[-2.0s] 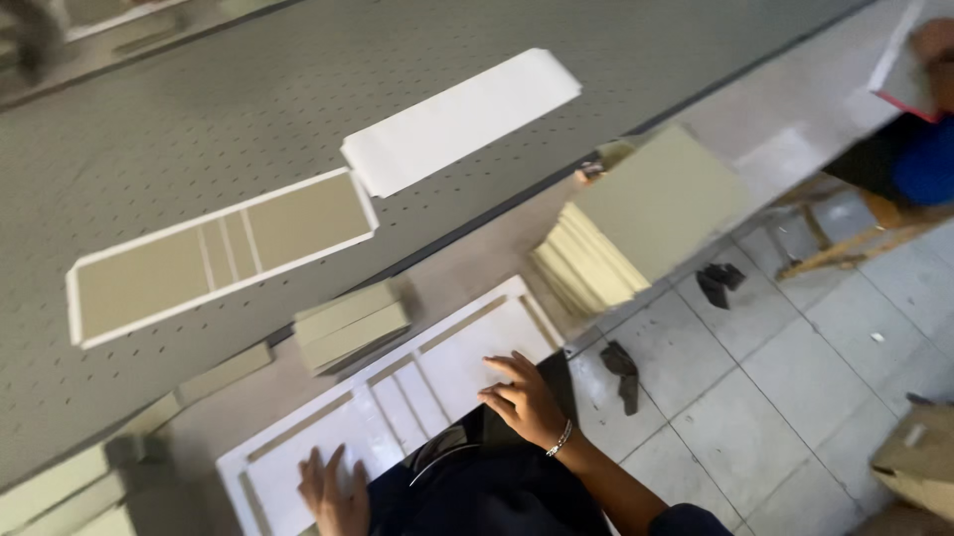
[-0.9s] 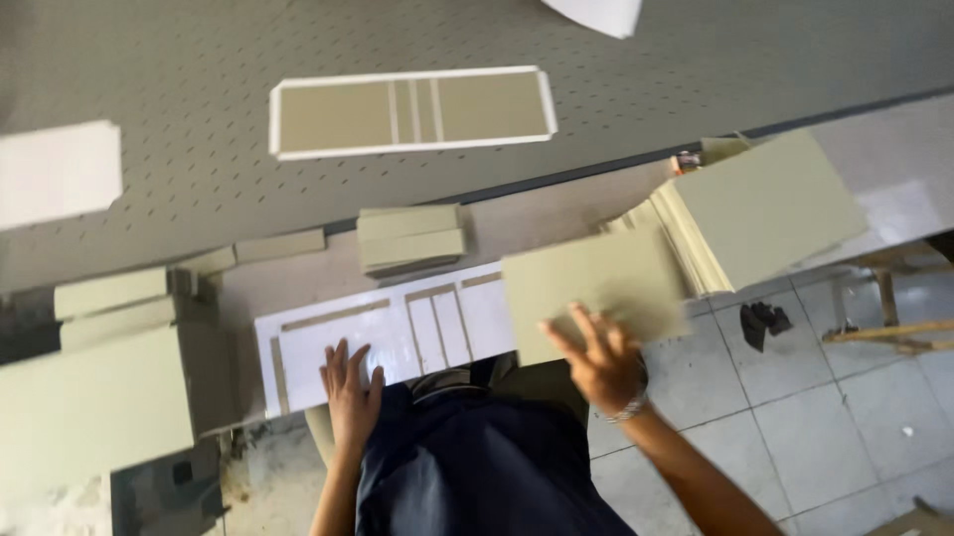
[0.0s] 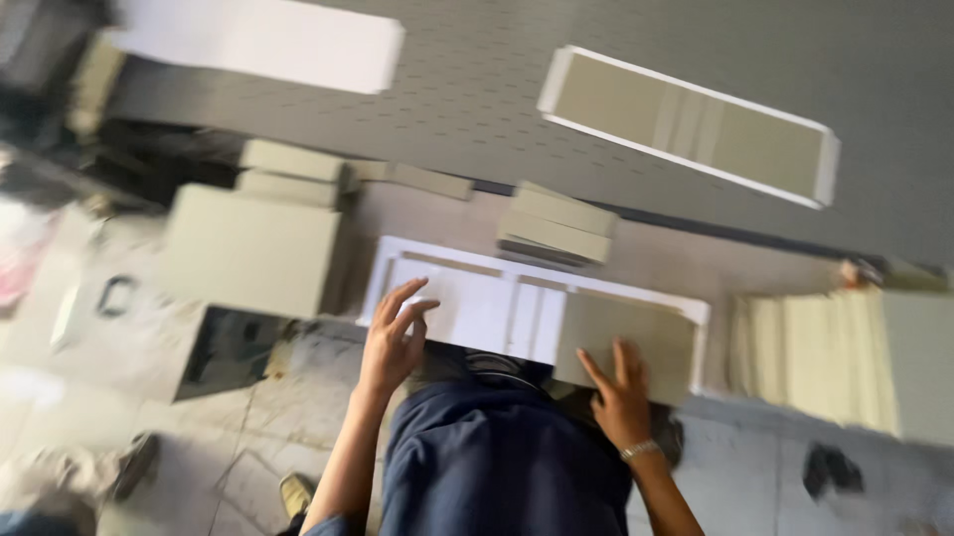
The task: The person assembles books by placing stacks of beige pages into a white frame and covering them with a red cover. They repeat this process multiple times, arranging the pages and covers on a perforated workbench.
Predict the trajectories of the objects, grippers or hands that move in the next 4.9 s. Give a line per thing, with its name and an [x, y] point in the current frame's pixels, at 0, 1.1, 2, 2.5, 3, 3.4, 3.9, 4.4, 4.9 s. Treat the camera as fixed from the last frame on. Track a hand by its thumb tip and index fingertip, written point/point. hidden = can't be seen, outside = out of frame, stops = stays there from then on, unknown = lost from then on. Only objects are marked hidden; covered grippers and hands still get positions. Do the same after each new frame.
large beige cardboard panel: [250, 250] [424, 289] [444, 305] stops
narrow beige cardboard strip: hidden hidden [554, 237] [557, 210] [513, 262] [519, 311] stops
left hand: [416, 317]/[436, 307] [424, 339]/[446, 321] [467, 358]/[463, 339] [523, 247]/[541, 224] [502, 297]/[490, 266] [517, 347]/[498, 325] [518, 344]/[505, 313] stops
right hand: [598, 396]/[582, 353] [581, 392]/[578, 352] [572, 363]/[584, 352] [581, 234]/[582, 211] [577, 229]/[583, 219] [557, 249]/[571, 221] [566, 256]/[566, 238] [555, 282]/[570, 263] [585, 255]/[595, 243]

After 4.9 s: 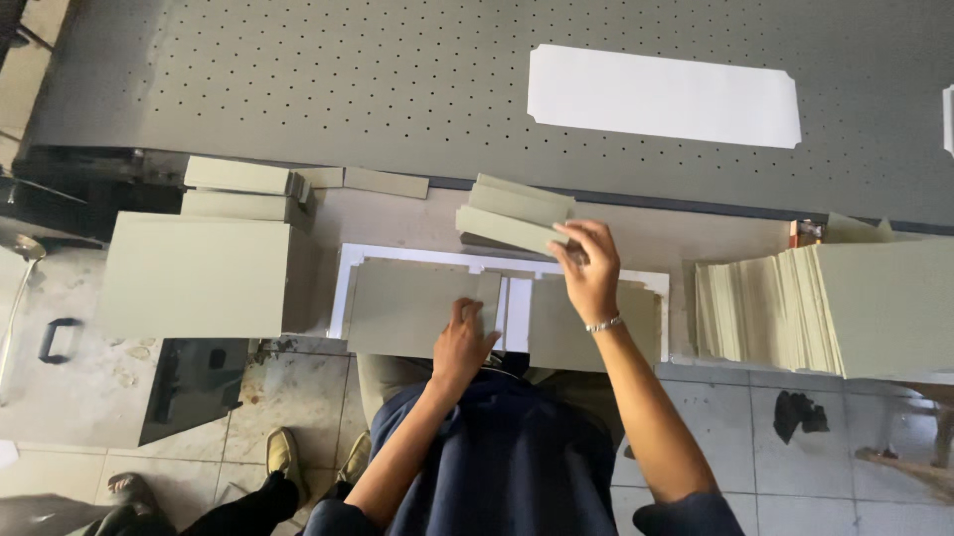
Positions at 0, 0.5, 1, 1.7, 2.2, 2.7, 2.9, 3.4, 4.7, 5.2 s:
narrow beige cardboard strip: [514, 232] [535, 288] [521, 320] [520, 318] [521, 323] [521, 323] [521, 323] [521, 323] [521, 323] hidden
red cover sheet with white back: [663, 95] [663, 95] [663, 95] [663, 95] [663, 95] [663, 95] [663, 95] outside [454, 232] [478, 314]
left hand: [497, 339]/[481, 310] [500, 338]/[486, 311] [489, 344]/[491, 313] [503, 339]/[491, 304] [495, 322]/[498, 296] [499, 313]/[496, 296] [499, 318]/[497, 301] [503, 316]/[501, 294] [259, 223]/[248, 228] [266, 284]/[270, 256]
right hand: [550, 243]/[558, 231] [563, 311]/[559, 303] [518, 358]/[506, 345] [518, 331]/[517, 308] [533, 316]/[530, 291] [723, 159]/[752, 151] [738, 150]/[797, 128] [722, 149]/[749, 115] [629, 249]/[653, 233] [653, 331]/[651, 287]

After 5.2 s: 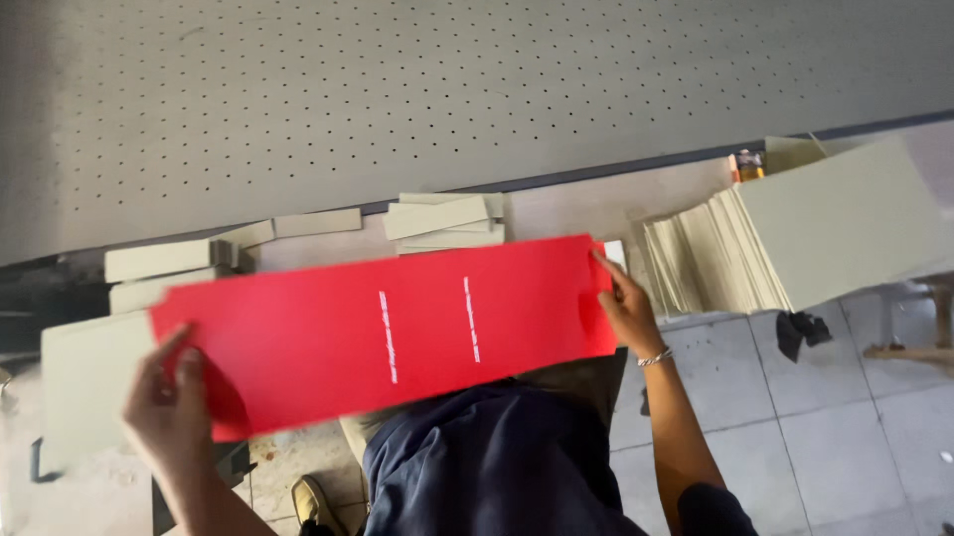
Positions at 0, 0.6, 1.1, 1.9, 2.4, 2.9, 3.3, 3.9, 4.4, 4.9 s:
red cover sheet with white back: [400, 333] [456, 333] [458, 331] [471, 327] [466, 327] [469, 326] [464, 326] stops
left hand: [187, 358]/[183, 329] [287, 349]/[289, 318] [293, 352]/[299, 317] [320, 346]/[315, 317] [315, 344]/[313, 311] [314, 342]/[310, 311] [338, 337]/[320, 309] [397, 321]/[378, 310] [370, 312]/[338, 286] [363, 309]/[338, 285]
right hand: [605, 294]/[593, 252] [618, 305]/[610, 265] [618, 303]/[611, 263] [623, 293]/[616, 263] [624, 295]/[616, 263] [623, 294]/[617, 263] [596, 280]/[614, 259] [557, 274]/[581, 241] [480, 294]/[499, 263] [556, 274]/[589, 239]

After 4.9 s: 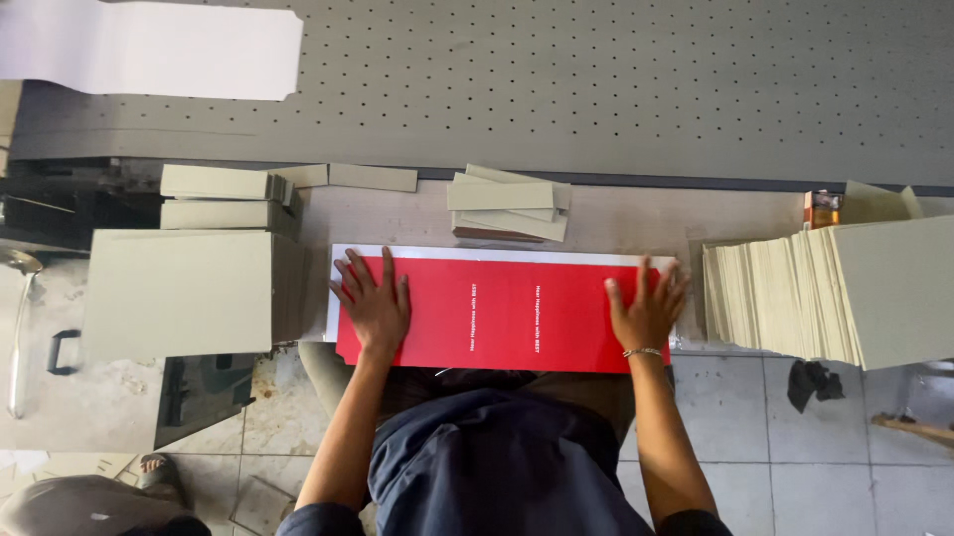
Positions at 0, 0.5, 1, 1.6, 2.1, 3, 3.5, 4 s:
large beige cardboard panel: hidden hidden hidden [644, 190] [581, 50] [794, 74] stops
large beige cardboard panel: hidden hidden hidden [358, 191] [410, 43] [606, 78] stops
narrow beige cardboard strip: hidden hidden hidden [486, 185] [485, 49] [683, 81] stops
narrow beige cardboard strip: hidden hidden hidden [524, 185] [509, 50] [707, 82] stops
red cover sheet with white back: [504, 314] [504, 314] [513, 286] [505, 184] [495, 49] [684, 80] stops
large beige cardboard panel: [902, 292] [902, 292] [902, 292] [902, 292] [902, 292] [935, 277] [953, 302] [606, 323]
left hand: [406, 278]/[385, 249] [494, 363]/[510, 352] [349, 296]/[356, 285] [288, 161]/[279, 156] [402, 88]/[366, 57] [401, 322]/[401, 316] [401, 328]/[403, 318] [393, 337]/[397, 323]
right hand: [606, 283]/[648, 255] [529, 353]/[504, 336] [674, 315]/[670, 299] [732, 163]/[749, 161] [627, 97]/[652, 87] [892, 363]/outside outside/[930, 335] [592, 357]/[565, 342]

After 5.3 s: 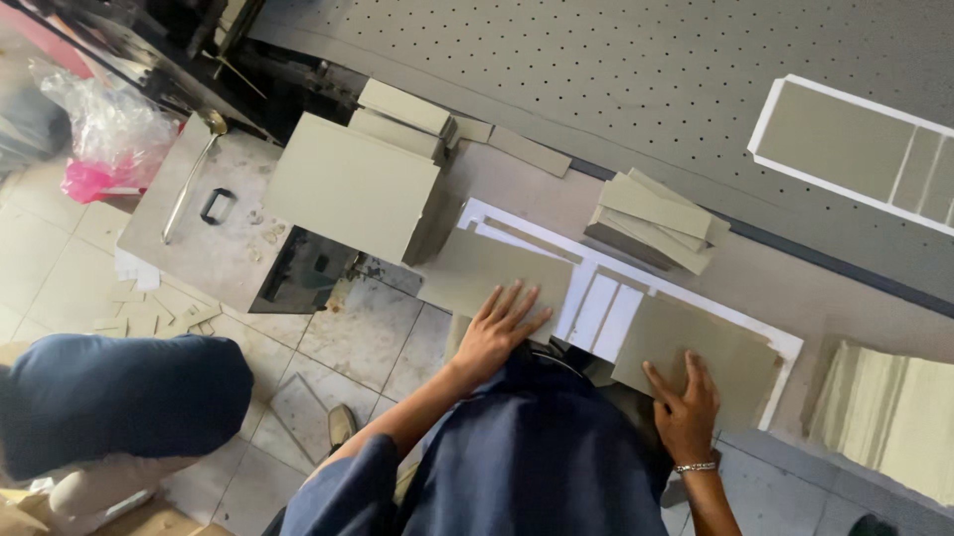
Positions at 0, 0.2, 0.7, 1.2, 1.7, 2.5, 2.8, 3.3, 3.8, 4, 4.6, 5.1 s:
large beige cardboard panel: [495, 283] [514, 285] [522, 280] stops
narrow beige cardboard strip: [654, 207] [654, 207] [654, 207] [662, 206] [756, 250] [645, 328] [623, 330] [616, 319] [616, 324] stops
narrow beige cardboard strip: hidden hidden hidden hidden [668, 209] [663, 199] [606, 290] [600, 304] [598, 306] stops
left hand: [519, 327]/[550, 309] [530, 340]/[560, 327] [529, 339]/[565, 321] [614, 246]/[635, 220] [621, 220]/[652, 180] [609, 224]/[636, 187] [585, 332]/[602, 297] [598, 340]/[597, 307] [597, 344]/[597, 308] [597, 345]/[616, 306] [598, 348]/[614, 320] [597, 348]/[613, 321]
right hand: [666, 395]/[648, 366] [656, 397]/[646, 367] [639, 385]/[650, 364] [662, 227]/[682, 191] [745, 282]/[785, 265] [640, 354]/[666, 338] [605, 350]/[628, 335] [599, 342]/[622, 324] [615, 354]/[625, 333] [618, 346]/[627, 328] [669, 390]/[650, 365] [667, 391]/[643, 368]

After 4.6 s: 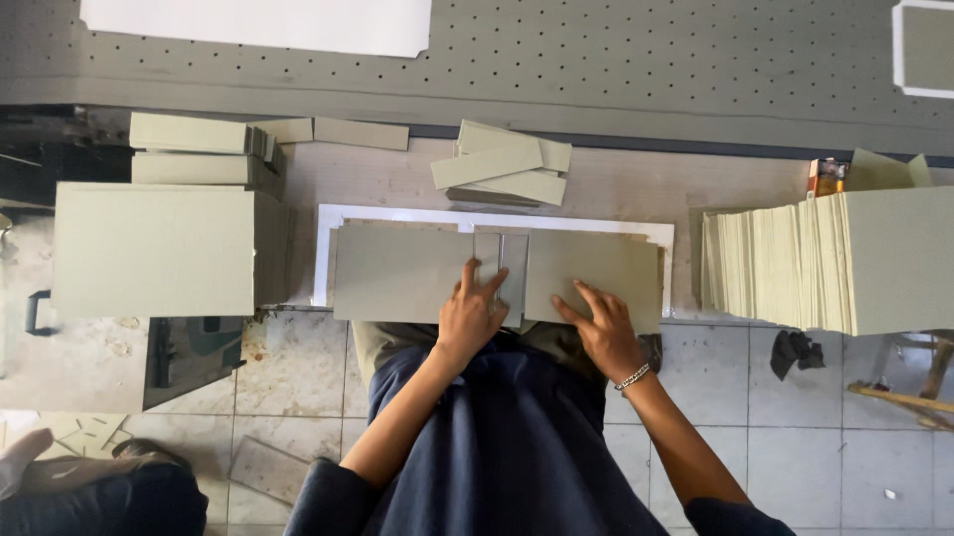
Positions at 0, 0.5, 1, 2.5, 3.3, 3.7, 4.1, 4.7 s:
left hand: [500, 309]/[505, 275] [499, 309]/[504, 277] [494, 307]/[490, 268] [495, 285]/[499, 256] [516, 290]/[510, 258] [519, 292]/[510, 260] [516, 292]/[513, 256] [473, 268]/[463, 246]
right hand: [579, 318]/[554, 303] [579, 318]/[551, 307] [516, 298]/[536, 253] [501, 312]/[530, 240] [517, 336]/[534, 259] [524, 340]/[534, 259] [601, 205]/[622, 177] [512, 68]/[530, 14]

